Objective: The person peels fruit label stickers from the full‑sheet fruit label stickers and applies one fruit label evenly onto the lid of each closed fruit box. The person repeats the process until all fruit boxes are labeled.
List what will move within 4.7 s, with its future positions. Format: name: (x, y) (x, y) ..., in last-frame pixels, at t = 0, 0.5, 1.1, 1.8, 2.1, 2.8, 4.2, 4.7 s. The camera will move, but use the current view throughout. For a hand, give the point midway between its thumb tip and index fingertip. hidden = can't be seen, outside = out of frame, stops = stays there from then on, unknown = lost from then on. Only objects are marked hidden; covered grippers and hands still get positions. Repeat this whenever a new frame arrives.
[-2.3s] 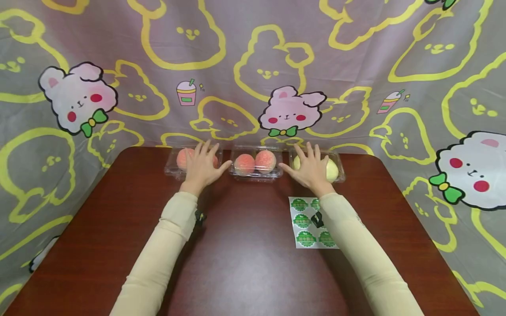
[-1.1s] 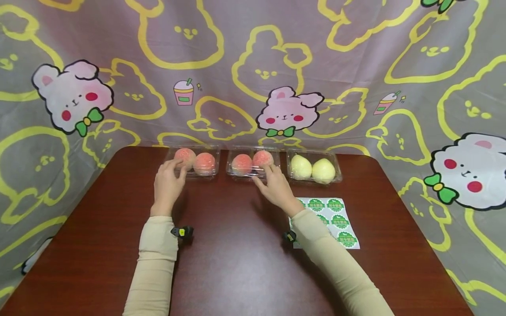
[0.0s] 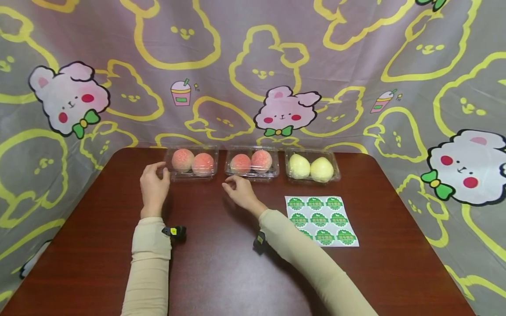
clear plastic box of peaches: (191, 163) (191, 163) (191, 163) (190, 163) (190, 163) (189, 167) (187, 176) (188, 176)
left hand: (163, 166) (156, 168) (155, 172) (158, 172) (157, 172) (154, 177) stops
right hand: (223, 184) (216, 182) (211, 177) (209, 173) (209, 173) (208, 179) (214, 186) (212, 188)

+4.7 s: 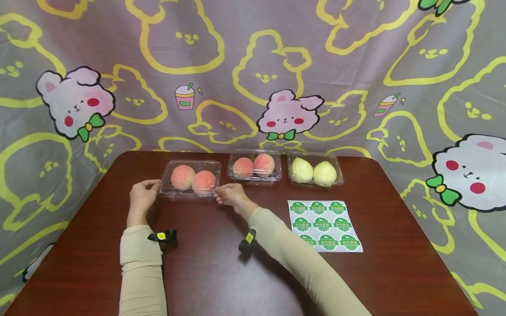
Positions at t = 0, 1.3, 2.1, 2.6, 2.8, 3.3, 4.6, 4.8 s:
clear plastic box of peaches: (191, 179) (194, 188) (195, 191) (197, 195) (198, 196) (199, 197) (208, 200) (210, 201)
left hand: (156, 183) (161, 189) (163, 192) (165, 197) (168, 197) (168, 200) (176, 206) (178, 206)
right hand: (214, 191) (220, 199) (221, 200) (223, 204) (224, 205) (226, 206) (236, 209) (239, 210)

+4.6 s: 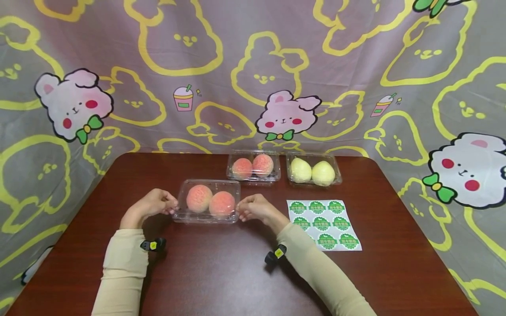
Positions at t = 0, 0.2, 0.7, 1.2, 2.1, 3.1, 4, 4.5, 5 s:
clear plastic box of peaches: (208, 201) (210, 202) (214, 202) (219, 203) (228, 204) (241, 203) (252, 201) stops
left hand: (175, 207) (177, 207) (181, 207) (187, 209) (196, 209) (209, 207) (220, 205) (217, 203) (219, 201)
right hand: (236, 209) (238, 211) (243, 212) (248, 213) (257, 213) (271, 210) (282, 207) (291, 201) (311, 197)

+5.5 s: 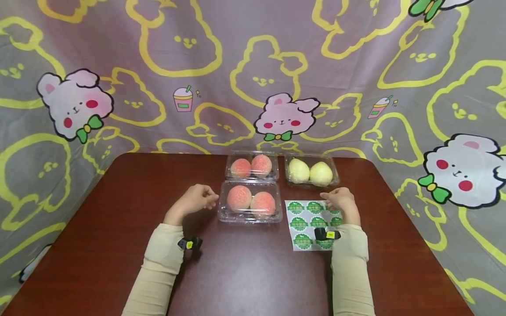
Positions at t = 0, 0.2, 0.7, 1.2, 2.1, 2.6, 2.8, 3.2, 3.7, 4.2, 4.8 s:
sheet of green fruit labels: (320, 225) (320, 225) (320, 225) (320, 224) (319, 223) (319, 218) (319, 216) (321, 212) (323, 208) (324, 202) (324, 189)
round green fruit label sticker: (295, 207) (295, 207) (295, 207) (295, 207) (295, 206) (296, 205) (296, 203) (297, 199) (298, 193) (298, 187) (298, 174)
left hand: (215, 200) (216, 199) (214, 198) (214, 198) (213, 193) (213, 192) (213, 191) (213, 190) (215, 190) (214, 189) (221, 187)
right hand: (323, 198) (330, 201) (342, 200) (338, 204) (335, 203) (336, 196) (339, 192) (342, 187) (346, 181) (348, 178) (351, 171)

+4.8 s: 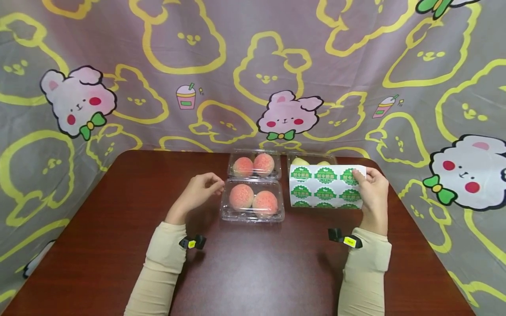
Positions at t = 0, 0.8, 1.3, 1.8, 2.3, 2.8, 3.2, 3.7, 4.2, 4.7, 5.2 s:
sheet of green fruit labels: (327, 190) (319, 169) (304, 170) (289, 176) (286, 177) (283, 178) (281, 178) (275, 182) (273, 185) stops
round green fruit label sticker: (301, 174) (298, 149) (282, 151) (266, 157) (261, 160) (260, 161) (256, 162) (250, 166) (248, 169) stops
left hand: (223, 185) (234, 177) (236, 174) (244, 173) (249, 176) (247, 176) (242, 168) (238, 162) (238, 163) stops
right hand: (355, 171) (355, 159) (339, 159) (321, 160) (316, 160) (309, 164) (307, 165) (300, 167) (298, 167) stops

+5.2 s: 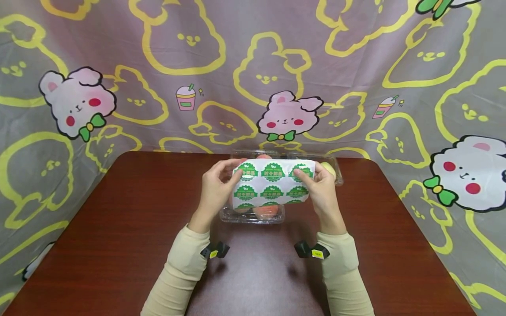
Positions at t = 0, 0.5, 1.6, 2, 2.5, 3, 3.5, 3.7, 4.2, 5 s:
sheet of green fruit labels: (272, 186) (271, 188) (272, 191) (274, 193) (276, 194) (278, 193) (278, 191) (279, 190) (281, 187) (286, 183)
round green fruit label sticker: (246, 171) (244, 175) (246, 174) (248, 175) (251, 177) (255, 177) (256, 176) stops
left hand: (241, 167) (241, 170) (241, 167) (243, 170) (245, 173) (248, 175) (249, 175) (249, 176) stops
right hand: (296, 169) (294, 169) (294, 169) (297, 170) (299, 169) (300, 169) (301, 169) (303, 169) (305, 168) (310, 166)

